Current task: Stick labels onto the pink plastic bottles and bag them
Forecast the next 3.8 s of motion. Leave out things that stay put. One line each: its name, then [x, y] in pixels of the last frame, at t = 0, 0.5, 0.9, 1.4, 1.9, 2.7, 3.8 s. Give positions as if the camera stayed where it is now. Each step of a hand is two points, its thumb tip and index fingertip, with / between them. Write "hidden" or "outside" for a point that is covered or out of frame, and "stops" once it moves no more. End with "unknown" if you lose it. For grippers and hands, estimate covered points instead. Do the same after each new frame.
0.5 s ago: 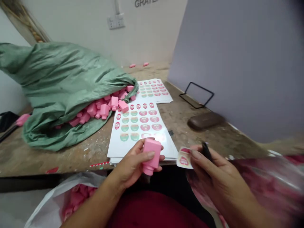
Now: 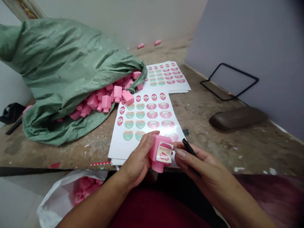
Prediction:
black tweezers: [189, 148] [185, 146] [187, 147] [183, 160] [192, 157] [192, 152] [180, 151]
pink plastic bottle: [161, 153] [159, 153] [160, 154] [159, 154] [165, 162] [162, 159] [162, 157]
pink and cream label: [165, 153] [162, 151] [164, 152] [162, 151] [170, 161] [171, 155] [165, 156]
left hand: [154, 133]/[160, 134] [154, 136]/[159, 135] [156, 139]/[159, 135] [165, 148]/[160, 137] [174, 161]/[163, 140] [158, 142]/[158, 137] [164, 147]/[159, 137]
right hand: [174, 149]/[171, 148] [170, 147]/[167, 148] [171, 148]/[167, 147] [169, 156]/[162, 145] [171, 152]/[173, 156] [171, 150]/[172, 148] [168, 150]/[169, 137]

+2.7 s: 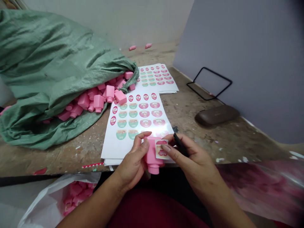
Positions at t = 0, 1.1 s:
black tweezers: [181, 145] [170, 146]
left hand: [150, 138]/[150, 134] [155, 142]/[151, 134]
right hand: [162, 145]/[163, 144] [160, 145]/[160, 133]

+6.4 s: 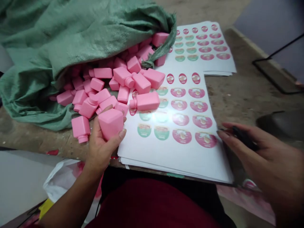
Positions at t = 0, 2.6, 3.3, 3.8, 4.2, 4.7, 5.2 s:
black tweezers: [243, 137] hidden [197, 145] [198, 155] [197, 155] [197, 154] [193, 153]
pink plastic bottle: [111, 124] [120, 142] [123, 147] [160, 143] [163, 141] stops
white sticker sheet: [173, 124] [198, 45] stops
left hand: [125, 130]/[111, 109] [130, 138]/[123, 126] [130, 152]/[124, 135] [168, 146]/[158, 127] [176, 138]/[161, 125] stops

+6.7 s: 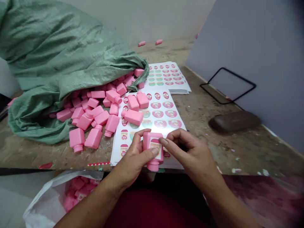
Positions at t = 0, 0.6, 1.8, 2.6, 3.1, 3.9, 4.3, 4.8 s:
black tweezers: hidden [176, 149] [221, 139] [178, 149] [173, 151] [186, 143] [156, 143] [161, 151]
pink plastic bottle: [153, 150] [151, 150] [151, 155] [157, 156] [156, 154] [104, 177] hidden hidden
pink plastic bottle: [94, 137] [94, 137] [94, 137] [94, 137] [94, 137] [94, 137] [94, 138] [109, 131]
pink and cream label: [155, 149] [153, 149] [194, 149] [161, 155] [160, 153] [107, 178] hidden hidden
left hand: [160, 147]/[151, 132] [160, 148]/[150, 133] [146, 140]/[151, 134] [147, 137]/[152, 134] [162, 150]/[153, 135] [109, 188]/[116, 156] [100, 143]/[95, 132] [108, 130]/[108, 123]
right hand: [161, 138]/[168, 146] [167, 145]/[164, 145] [190, 141]/[194, 145] [164, 147]/[169, 133] [166, 146]/[165, 135] [168, 141]/[171, 138] [153, 146]/[153, 143] [152, 146]/[151, 147]

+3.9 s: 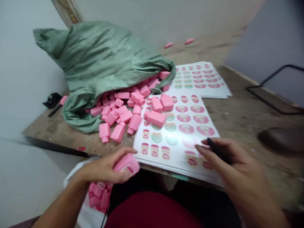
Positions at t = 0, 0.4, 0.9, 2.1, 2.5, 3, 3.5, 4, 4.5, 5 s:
black tweezers: [218, 151] [180, 145] [184, 154] [183, 152] [178, 152] [177, 153] [192, 145] [189, 146] [187, 145] [184, 148]
pink plastic bottle: [118, 132] [118, 132] [133, 127] [150, 133] [150, 133] [149, 133] [165, 148] stops
pink and cream label: [165, 153] [165, 153] [165, 153] hidden hidden hidden [173, 150] [171, 150] [170, 150] [169, 149]
left hand: [131, 176]/[137, 151] [123, 137]/[119, 127] [133, 126]/[133, 120] [155, 130]/[151, 124] [154, 130]/[151, 122] [152, 129]/[151, 125] [156, 128]/[165, 129] [158, 130]/[168, 131] [159, 132]/[167, 131] [173, 146]/[168, 134]
right hand: [195, 145]/[199, 143] [176, 148]/[176, 145] [175, 148]/[173, 149] [174, 149]/[174, 149] [170, 146]/[176, 151] [171, 151]/[171, 151] [175, 143]/[179, 151] [173, 144]/[176, 151] [171, 143]/[174, 150] [173, 145]/[174, 146]

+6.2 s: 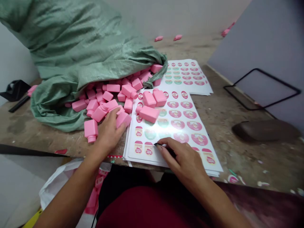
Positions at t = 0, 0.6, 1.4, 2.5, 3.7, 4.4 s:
black tweezers: [166, 149] [165, 148] [166, 148] [185, 145] [184, 138] [165, 147]
pink plastic bottle: [123, 120] [142, 127] [140, 127] [160, 150] [151, 156] hidden
pink and cream label: [149, 149] [149, 149] [149, 149] [165, 151] [152, 154] hidden
left hand: [129, 122]/[124, 110] [140, 121]/[141, 116] [139, 120]/[142, 117] [149, 127]/[160, 127] [159, 153]/[150, 141] [100, 128]/[92, 117]
right hand: [161, 146]/[157, 145] [162, 142]/[159, 145] [160, 146]/[157, 144] [170, 144]/[182, 140] [172, 136]/[175, 132] [158, 145]/[156, 144]

